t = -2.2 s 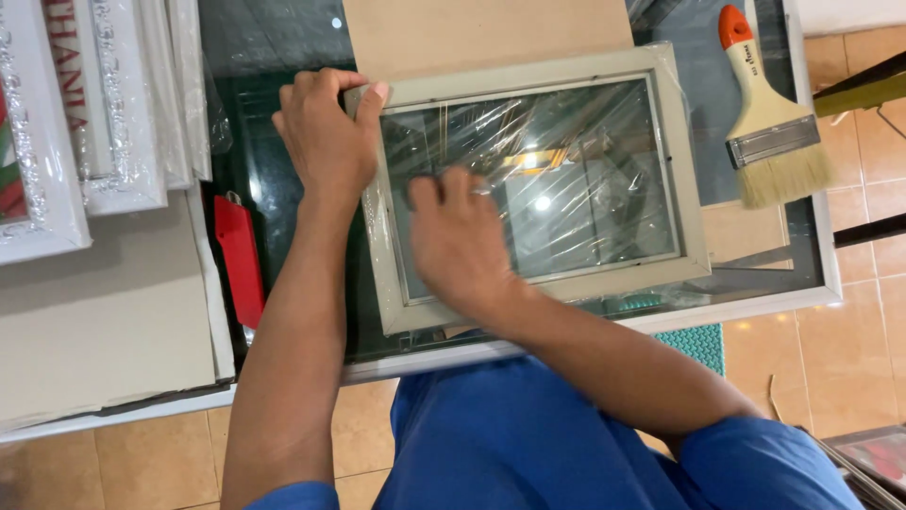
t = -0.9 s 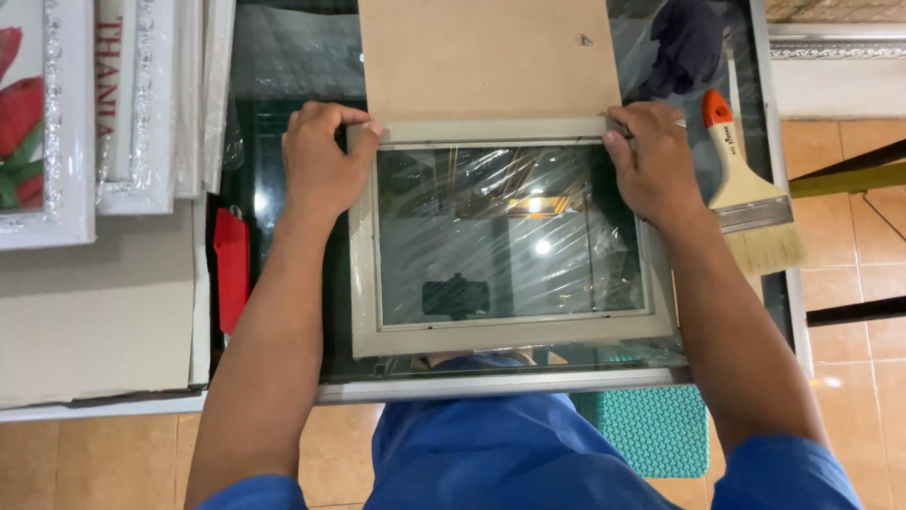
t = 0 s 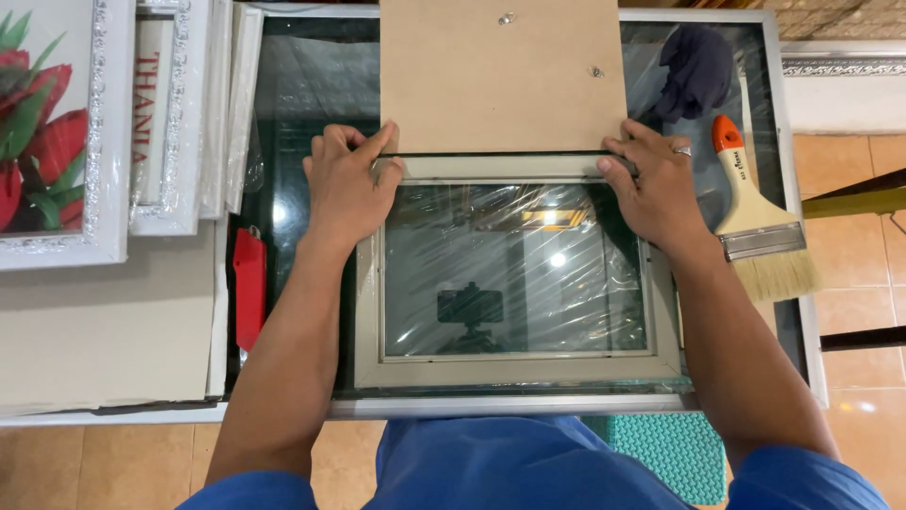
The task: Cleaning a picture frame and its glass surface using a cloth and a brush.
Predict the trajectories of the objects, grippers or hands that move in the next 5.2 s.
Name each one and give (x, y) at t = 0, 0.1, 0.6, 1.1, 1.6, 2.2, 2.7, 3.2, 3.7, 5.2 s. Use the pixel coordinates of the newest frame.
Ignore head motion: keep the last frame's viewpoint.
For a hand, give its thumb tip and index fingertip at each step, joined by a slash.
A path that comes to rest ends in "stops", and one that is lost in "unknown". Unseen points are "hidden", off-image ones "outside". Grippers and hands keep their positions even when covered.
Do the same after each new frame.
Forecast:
wide paintbrush with orange-tipped handle: (753, 214) (753, 214) (753, 214) (764, 218) (663, 156) (744, 201) (639, 264) (454, 332) (667, 380) (455, 181)
left hand: (398, 163)/(393, 128) (397, 163)/(392, 128) (398, 166)/(393, 128) (391, 160)/(387, 156) (388, 157)/(381, 160) stops
right hand: (599, 160)/(603, 140) (597, 162)/(604, 139) (598, 164)/(609, 141) (757, 189)/(771, 210) (691, 158)/(685, 123) (746, 199)/(738, 177) (642, 264)/(633, 220) (453, 340)/(435, 299) (692, 399)/(640, 375) (473, 198)/(454, 170)

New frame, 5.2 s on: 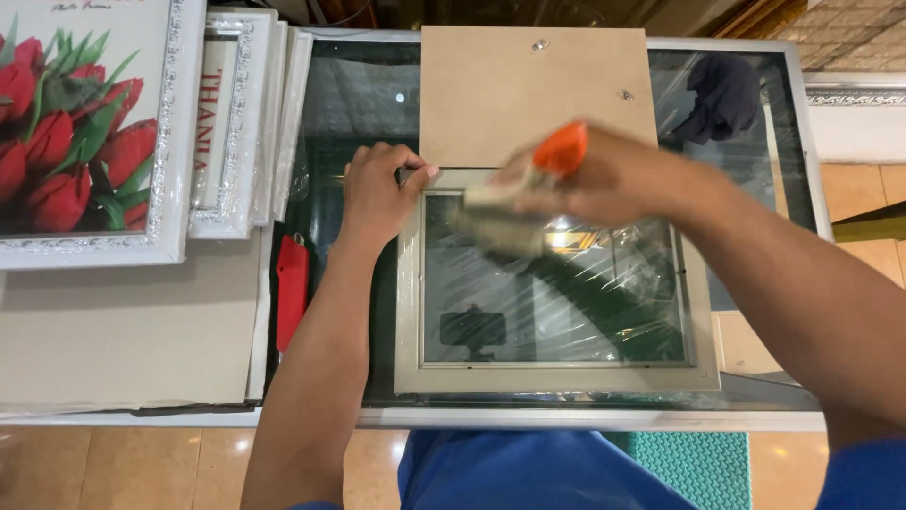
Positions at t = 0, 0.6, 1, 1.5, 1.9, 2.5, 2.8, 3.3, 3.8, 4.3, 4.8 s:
wide paintbrush with orange-tipped handle: (512, 191) (457, 171) (469, 113) (626, 217) (664, 196) (385, 189) (657, 227) (431, 261) (701, 340) (456, 313) (529, 296)
left hand: (433, 173)/(419, 177) (407, 175)/(418, 150) (380, 139)/(382, 118) (604, 263)/(608, 207) (694, 213)/(684, 198) (403, 198)/(406, 189) (685, 240)/(673, 228) (441, 255)/(450, 249) (729, 348)/(727, 339) (464, 336)/(473, 301) (527, 307)/(547, 289)
right hand: (524, 208)/(503, 182) (476, 196)/(461, 165) (484, 133)/(469, 97) (610, 249)/(605, 211) (751, 158)/(721, 154) (701, 159)/(674, 158) (736, 164)/(681, 152) (684, 174)/(671, 165) (687, 171)/(672, 163) (682, 176)/(675, 168) (682, 179)/(676, 170)

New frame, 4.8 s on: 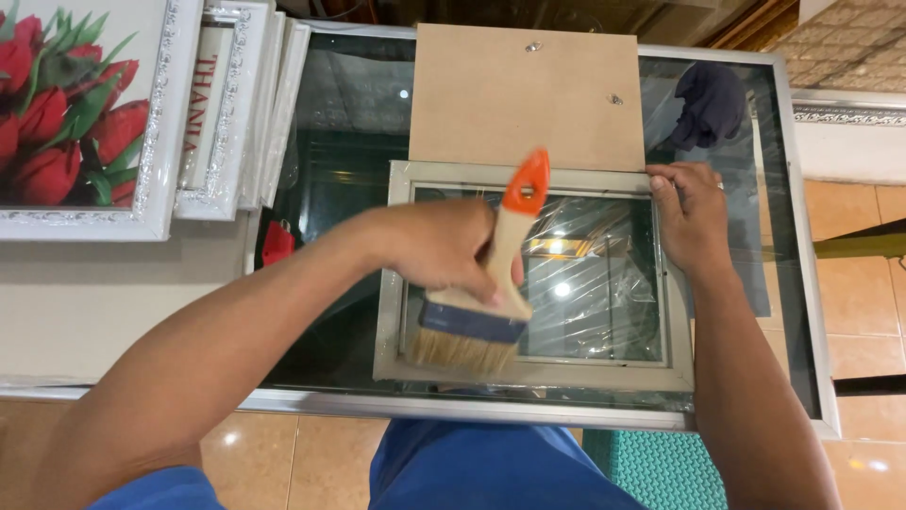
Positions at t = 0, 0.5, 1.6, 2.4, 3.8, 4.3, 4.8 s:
wide paintbrush with orange-tipped handle: (488, 288) (539, 307) (615, 139) (635, 307) (353, 186) (341, 191) (487, 299)
left hand: (484, 298)/(508, 282) (548, 333)/(554, 302) (609, 163)/(604, 158) (645, 339)/(644, 310) (363, 185)/(352, 166) (355, 186)/(334, 165) (454, 318)/(466, 254)
right hand: (654, 182)/(650, 174) (658, 180)/(649, 170) (658, 180)/(651, 176) (687, 169)/(652, 164) (676, 161)/(652, 159) (657, 174)/(653, 164) (491, 297)/(470, 250)

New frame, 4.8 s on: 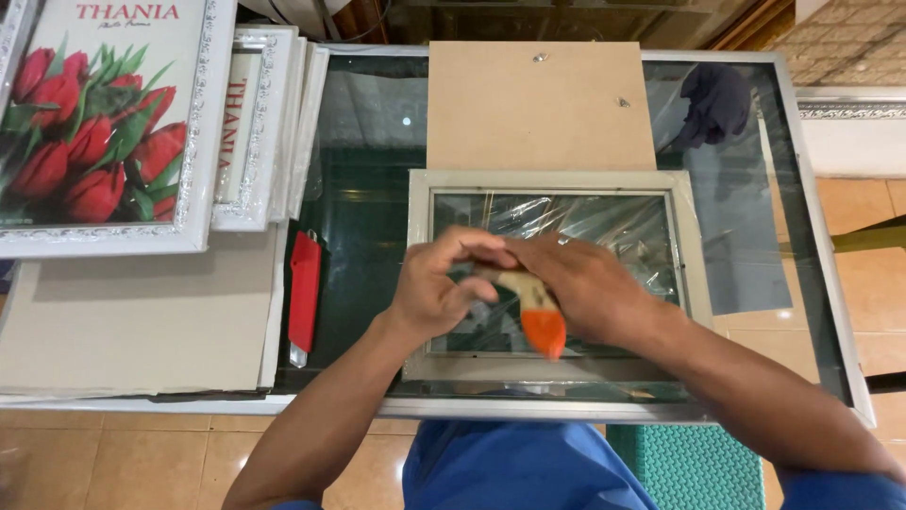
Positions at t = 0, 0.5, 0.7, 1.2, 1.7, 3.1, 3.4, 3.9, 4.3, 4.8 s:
wide paintbrush with orange-tipped handle: (521, 288) (486, 375) (503, 286) (766, 248) (713, 242) (647, 180) (631, 350) (555, 349) (502, 375) (463, 337)
left hand: (499, 299)/(504, 243) (425, 186)/(425, 168) (430, 172)/(423, 173) (426, 168)/(419, 180) (423, 168)/(418, 175) (432, 167)/(416, 176) (432, 168)/(418, 180) (434, 169)/(419, 180) (433, 172)/(419, 181) (415, 172)/(417, 165)
right hand: (525, 286)/(505, 242) (488, 376)/(445, 352) (484, 307)/(470, 274) (745, 248)/(771, 203) (681, 241)/(697, 205) (633, 198)/(626, 162) (646, 373)/(609, 363) (573, 365)/(533, 355) (520, 390)/(477, 388) (486, 349)/(445, 323)

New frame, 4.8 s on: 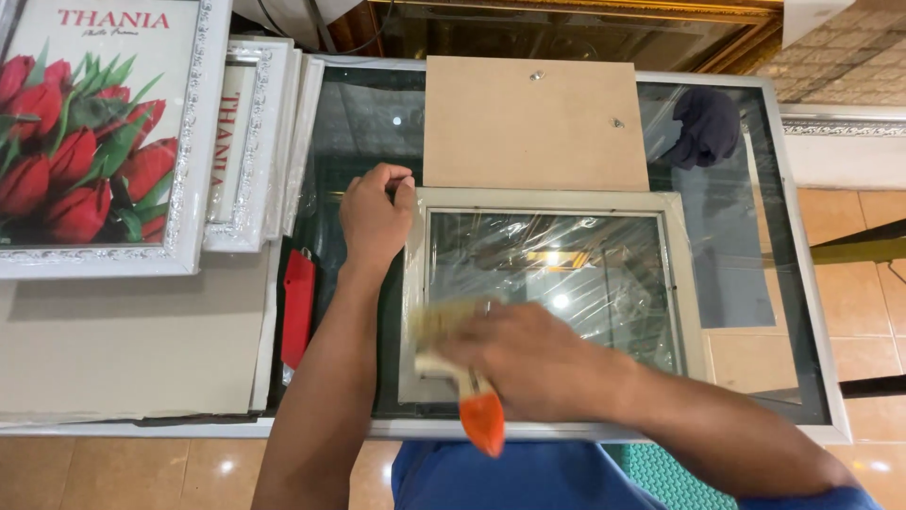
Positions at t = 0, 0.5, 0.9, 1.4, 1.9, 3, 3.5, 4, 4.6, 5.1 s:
wide paintbrush with orange-tipped handle: (462, 366) (781, 338) (499, 304) (640, 279) (751, 268) (483, 362) (634, 192) (693, 291) (521, 352) (671, 207)
left hand: (406, 189)/(408, 181) (418, 189)/(408, 199) (415, 185)/(404, 195) (417, 187)/(409, 198) (417, 187)/(409, 197) (410, 177)/(410, 198) (423, 189)/(412, 197) (424, 189)/(410, 200) (423, 185)/(410, 196) (411, 181)/(402, 199)
right hand: (486, 378)/(442, 351) (791, 335)/(782, 298) (477, 307)/(473, 269) (624, 273)/(625, 240) (761, 250)/(767, 224) (486, 386)/(467, 375) (619, 201)/(619, 168) (685, 311)/(662, 287) (508, 360)/(499, 314) (654, 201)/(666, 239)

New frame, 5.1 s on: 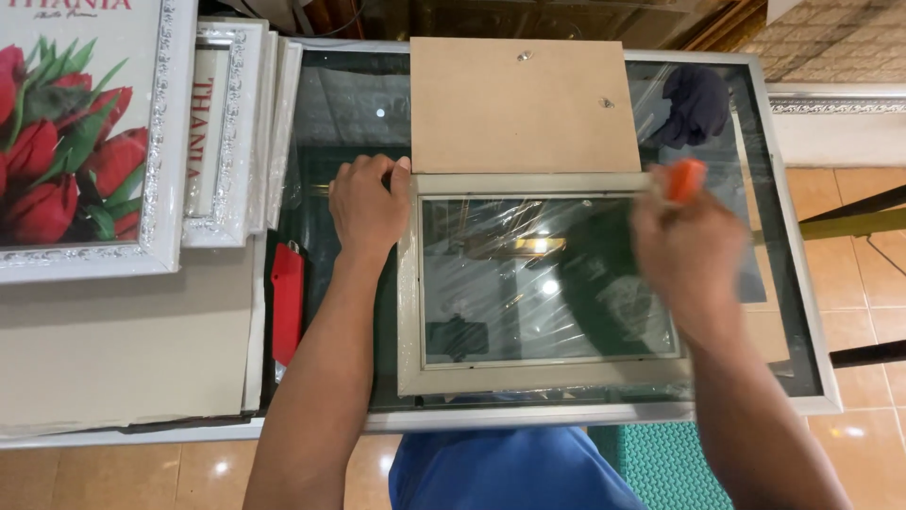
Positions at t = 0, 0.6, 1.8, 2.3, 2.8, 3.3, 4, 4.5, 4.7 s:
wide paintbrush with orange-tipped handle: (670, 191) (730, 198) (504, 272) (473, 301) (718, 267) (625, 236) (475, 170) (523, 323) (522, 248)
right hand: (653, 185)/(664, 225) (707, 190)/(712, 183) (493, 272)/(489, 239) (463, 323)/(464, 276) (713, 261)/(714, 245) (608, 233)/(608, 203) (461, 164)/(457, 143) (513, 340)/(487, 292) (508, 274)/(494, 223)

